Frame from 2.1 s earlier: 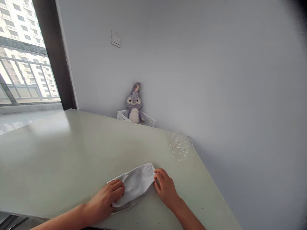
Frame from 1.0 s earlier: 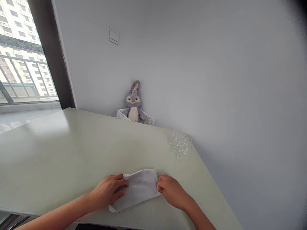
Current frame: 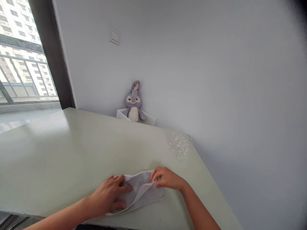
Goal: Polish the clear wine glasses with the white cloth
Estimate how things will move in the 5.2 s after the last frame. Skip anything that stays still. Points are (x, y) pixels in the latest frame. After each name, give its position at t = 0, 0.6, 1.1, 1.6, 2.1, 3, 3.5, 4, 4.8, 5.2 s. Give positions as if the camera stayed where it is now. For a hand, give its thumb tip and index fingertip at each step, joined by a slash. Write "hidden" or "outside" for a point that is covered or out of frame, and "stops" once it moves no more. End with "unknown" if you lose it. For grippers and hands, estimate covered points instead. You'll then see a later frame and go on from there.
white cloth: (138, 191) (135, 190) (160, 179) (167, 175) (173, 182) (147, 185) stops
clear wine glass: (177, 149) (177, 149) (177, 149) (177, 149) (178, 149) (154, 146) (130, 136) (101, 126) stops
clear wine glass: (173, 141) (173, 141) (173, 141) (173, 141) (173, 141) (174, 141) (155, 144) (139, 143) (137, 142) (99, 132)
clear wine glass: (178, 137) (178, 137) (178, 137) (178, 137) (178, 137) (178, 137) (178, 137) (178, 137) (171, 139) (151, 143)
left hand: (123, 207)/(132, 191) (124, 185)/(126, 183) (126, 173)/(130, 166) (154, 155)/(156, 155) (159, 174)/(163, 169) (149, 155)/(149, 147) (132, 141)/(132, 140) (101, 132)/(97, 128) (140, 147)/(139, 145) (105, 136)/(104, 135)
right hand: (155, 185)/(153, 184) (151, 174)/(146, 174) (181, 177)/(176, 174) (160, 163)/(158, 159) (181, 157)/(183, 154) (174, 149)/(176, 145) (154, 146)/(154, 145) (137, 151)/(135, 148) (167, 140)/(170, 138) (148, 146)/(148, 144)

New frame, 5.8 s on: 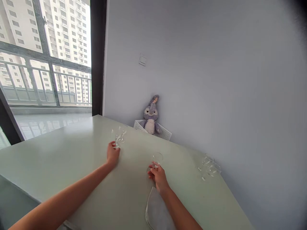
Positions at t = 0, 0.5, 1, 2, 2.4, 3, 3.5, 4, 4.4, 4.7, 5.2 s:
clear wine glass: (157, 162) (142, 163) (144, 161) (111, 145) (110, 143) stops
clear wine glass: (204, 170) (204, 170) (204, 170) (185, 165) (154, 155) (131, 140) (128, 136) stops
clear wine glass: (214, 168) (214, 168) (214, 168) (214, 168) (214, 168) (214, 168) (204, 163) (185, 157) (137, 151) (127, 143) (123, 144)
left hand: (119, 150)/(116, 143) (138, 171)/(136, 158) (145, 173)/(145, 163) (115, 150)/(114, 150) (112, 149)/(112, 147) (109, 150)/(106, 146) (101, 154)/(97, 150) (101, 155)/(98, 150) (101, 152)/(97, 148) (111, 156)/(112, 152) (118, 157)/(120, 154)
right hand: (150, 169)/(151, 163) (173, 185)/(183, 169) (212, 181)/(220, 180) (180, 169)/(181, 167) (150, 160)/(151, 159) (129, 145)/(130, 142) (197, 168)/(201, 170) (177, 156)/(178, 157) (132, 155)/(132, 155) (123, 150)/(124, 148) (160, 207)/(153, 202)

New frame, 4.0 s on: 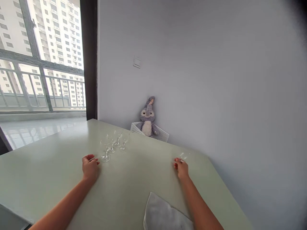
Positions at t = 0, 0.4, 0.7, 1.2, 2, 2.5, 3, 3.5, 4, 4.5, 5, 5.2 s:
white cloth: (166, 215) (166, 215) (166, 215) (166, 215) (163, 200) (166, 199) (177, 196) (176, 193) (152, 187) (153, 186) (156, 188) (153, 192)
clear wine glass: (183, 158) (134, 155) (123, 147) (119, 149) (119, 146) (145, 158) (147, 167) (146, 165) (148, 168) (154, 170) (155, 175) (154, 174)
left hand: (97, 161)/(93, 156) (96, 158)/(92, 154) (107, 162)/(108, 158) (114, 163)/(117, 159) (112, 147)/(119, 145) (140, 154)/(144, 156) (145, 163)/(145, 159) (147, 165)/(146, 160) (149, 168)/(148, 161) (154, 174)/(153, 161) (153, 171)/(159, 170) (156, 175)/(158, 168)
right hand: (175, 157)/(177, 159) (129, 159)/(129, 159) (120, 155)/(120, 152) (159, 213)/(152, 209) (148, 208)/(148, 186) (154, 190)/(151, 187) (178, 177)/(175, 181) (181, 177)/(176, 176) (159, 176)/(154, 174) (161, 177)/(157, 176) (158, 184)/(156, 187) (161, 182)/(156, 185)

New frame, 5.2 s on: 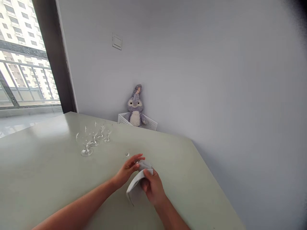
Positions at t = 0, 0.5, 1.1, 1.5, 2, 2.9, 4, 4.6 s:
white cloth: (139, 179) (143, 180) (138, 175) (143, 179) (140, 178) (141, 180) (142, 166) (151, 164)
clear wine glass: (138, 162) (139, 163) (137, 163) (138, 163) (139, 163) (140, 165) (141, 166) (146, 169)
right hand: (145, 169)/(141, 172) (149, 167)/(144, 171) (133, 184)/(135, 177) (152, 164)/(147, 172) (150, 166)/(146, 170) (147, 167)/(145, 170) (140, 180)/(139, 165) (157, 162)/(153, 164)

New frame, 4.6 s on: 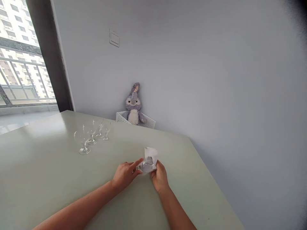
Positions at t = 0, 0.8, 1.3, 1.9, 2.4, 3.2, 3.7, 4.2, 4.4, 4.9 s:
white cloth: (149, 161) (144, 167) (140, 171) (139, 173) (133, 184) (135, 184) (135, 184) (135, 184) (135, 184) (140, 177)
clear wine glass: (144, 166) (144, 160) (135, 165) (131, 166) (120, 152) (157, 144) (183, 146) stops
left hand: (141, 171)/(142, 160) (141, 172)/(142, 155) (141, 168)/(143, 162) (138, 166)/(135, 160) (127, 152)/(122, 149) (133, 162)/(136, 152) (131, 158)/(133, 156) (129, 157)/(130, 154) (125, 153)/(124, 150) (100, 135)/(106, 133)
right hand: (155, 159)/(152, 161) (144, 166)/(141, 166) (142, 166)/(139, 170) (139, 168)/(134, 168) (138, 172)/(139, 166) (152, 149)/(153, 147) (178, 147)/(179, 146) (166, 156)/(166, 162) (139, 171)/(143, 177) (145, 169)/(144, 168)

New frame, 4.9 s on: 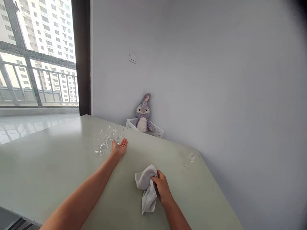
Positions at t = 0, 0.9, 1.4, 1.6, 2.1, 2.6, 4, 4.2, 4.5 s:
white cloth: (148, 186) (160, 179) (151, 181) (155, 182) (150, 183) (155, 184) (147, 180) (150, 180) (149, 182)
clear wine glass: (119, 137) (148, 160) (146, 160) (146, 161) (147, 162) (149, 165) (148, 168) (150, 165) (150, 166)
left hand: (113, 139)/(118, 138) (148, 160)/(147, 157) (146, 161)/(146, 159) (145, 160)/(145, 158) (147, 163)/(147, 160) (151, 170)/(154, 161) (149, 164)/(153, 163) (150, 167)/(154, 162) (149, 168)/(154, 161)
right hand: (153, 177)/(152, 176) (170, 168)/(169, 167) (155, 174)/(152, 172) (163, 171)/(160, 174) (152, 182)/(149, 169) (158, 172)/(155, 172) (146, 183)/(147, 183) (156, 174)/(152, 176) (154, 176)/(152, 176)

